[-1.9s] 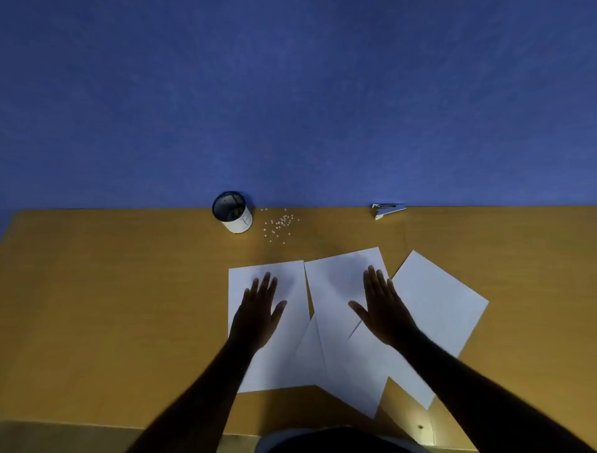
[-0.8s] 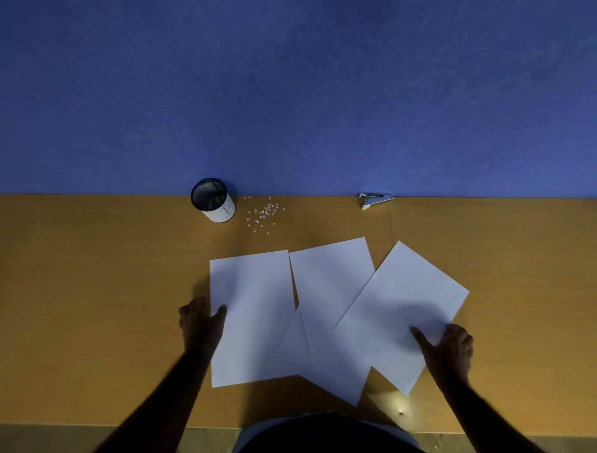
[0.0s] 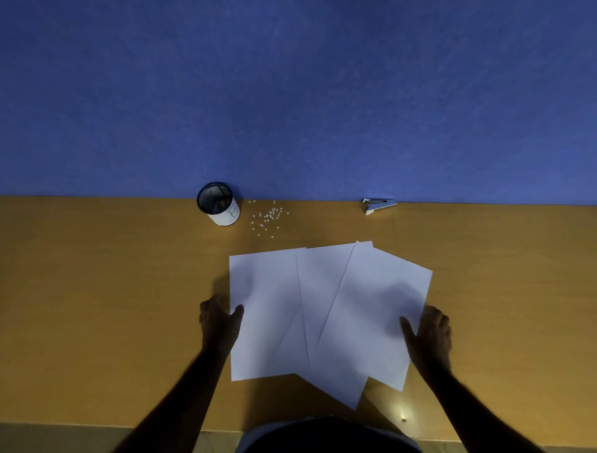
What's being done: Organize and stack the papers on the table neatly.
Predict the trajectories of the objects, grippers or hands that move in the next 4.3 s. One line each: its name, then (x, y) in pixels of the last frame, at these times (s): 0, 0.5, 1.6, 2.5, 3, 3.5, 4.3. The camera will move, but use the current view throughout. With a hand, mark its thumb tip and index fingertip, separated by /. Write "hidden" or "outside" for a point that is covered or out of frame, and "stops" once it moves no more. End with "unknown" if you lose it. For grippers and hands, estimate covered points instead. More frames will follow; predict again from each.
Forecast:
white paper sheets: (326, 316) (325, 317) (323, 318) (324, 320) (329, 283) (328, 307) (328, 321)
left hand: (242, 307)/(221, 298) (268, 306)/(251, 290) (293, 302)/(277, 293) (301, 308)/(293, 291) (296, 292)/(295, 278) (303, 293)/(307, 280) (307, 314)/(293, 285)
right hand: (401, 321)/(424, 314) (380, 321)/(399, 304) (359, 318)/(363, 311) (361, 317)/(360, 311) (359, 276)/(364, 255) (353, 286)/(356, 275) (353, 313)/(359, 299)

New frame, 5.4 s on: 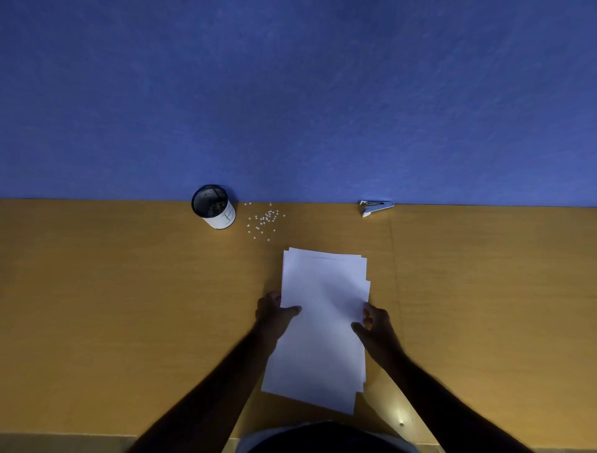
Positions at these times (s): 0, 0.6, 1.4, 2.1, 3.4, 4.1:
white paper sheets: (320, 327) (320, 327) (330, 278) (334, 276) (331, 277) (315, 286)
left hand: (302, 309)/(288, 299) (298, 307)/(289, 291) (290, 287)/(284, 267) (303, 286)/(304, 273) (302, 281)/(303, 270) (293, 262)/(284, 250)
right hand: (355, 329)/(360, 315) (348, 324)/(355, 312) (355, 277)/(356, 265) (352, 282)/(355, 267) (351, 285)/(350, 274) (373, 247)/(350, 252)

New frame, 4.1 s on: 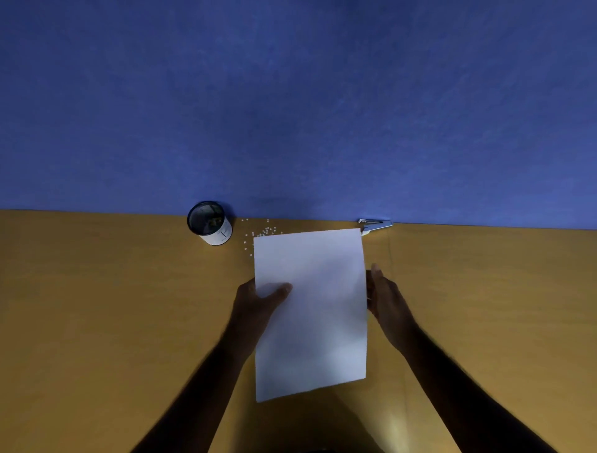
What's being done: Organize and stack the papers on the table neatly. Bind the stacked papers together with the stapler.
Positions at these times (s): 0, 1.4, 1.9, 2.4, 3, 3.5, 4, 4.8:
white paper sheets: (312, 311) (310, 295) (321, 338) (332, 380) (320, 394) (310, 405) (308, 407) (310, 381)
small blue stapler: (374, 225) (378, 233) (391, 259) (380, 307) (365, 376) (342, 369) (327, 355) (325, 336)
left hand: (289, 285)/(281, 273) (293, 281)/(286, 269) (300, 314)/(291, 296) (317, 344)/(306, 314) (301, 353)/(295, 332) (294, 353)/(287, 339) (295, 349)/(285, 336) (292, 338)/(287, 304)
right hand: (372, 271)/(348, 275) (369, 244)/(372, 237) (386, 247)/(381, 265) (357, 302)/(347, 276) (324, 358)/(301, 295) (299, 342)/(286, 297) (292, 322)/(284, 300) (290, 327)/(278, 280)

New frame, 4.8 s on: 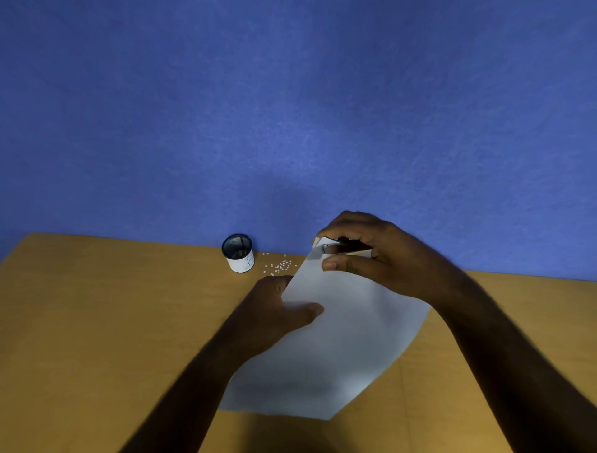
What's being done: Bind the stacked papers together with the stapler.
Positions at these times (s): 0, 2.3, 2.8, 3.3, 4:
white paper sheets: (328, 336) hidden hidden (331, 283) (346, 277)
small blue stapler: (347, 248) hidden (368, 262) stops

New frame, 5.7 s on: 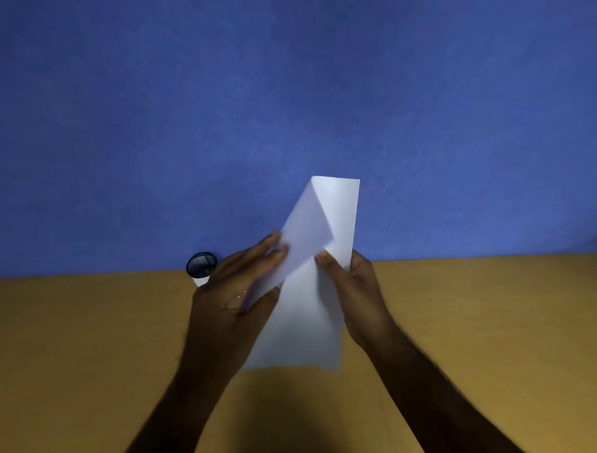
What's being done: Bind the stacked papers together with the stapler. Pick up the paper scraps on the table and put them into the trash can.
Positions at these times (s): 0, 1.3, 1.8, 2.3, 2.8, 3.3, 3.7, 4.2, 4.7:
white paper sheets: (306, 276) (343, 324) (353, 328) stops
left hand: (280, 279)/(281, 243) (313, 315)/(308, 310) (322, 321)/(318, 313) (325, 322)/(316, 315) (277, 345)/(270, 328) (224, 317)/(195, 307) (231, 308)/(198, 299) (230, 305)/(198, 296) (226, 307)/(197, 296)
right hand: (320, 252)/(312, 244) (369, 318)/(371, 313) (377, 319)/(380, 315) (379, 321)/(384, 319) (372, 330)/(374, 324) (317, 338)/(318, 332) (283, 318)/(284, 311) (264, 282)/(261, 269) (263, 289)/(251, 280)

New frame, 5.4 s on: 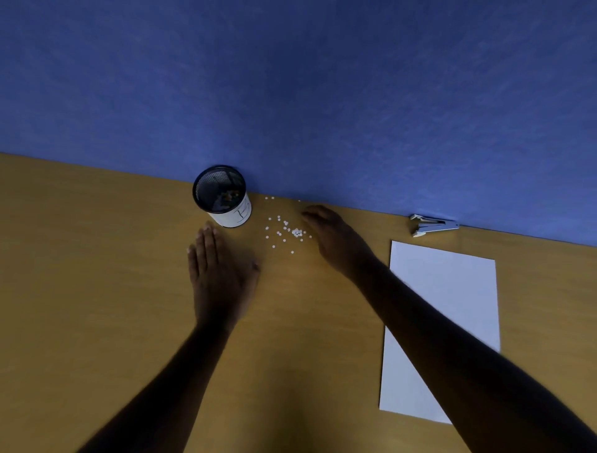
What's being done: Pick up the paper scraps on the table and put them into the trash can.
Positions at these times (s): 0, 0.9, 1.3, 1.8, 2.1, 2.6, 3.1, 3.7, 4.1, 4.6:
tiny white paper scraps: (295, 232) (293, 236) (294, 237) (304, 234) (292, 215) (222, 188) (222, 185) hidden hidden hidden
right hand: (321, 234)/(305, 212) (308, 247)/(293, 232) (310, 246)/(295, 237) (306, 238)/(306, 228) (293, 216)/(300, 207) (228, 185)/(230, 182) (229, 184)/(228, 183) (234, 184)/(220, 174) (303, 213)/(290, 190) (306, 237)/(285, 217)

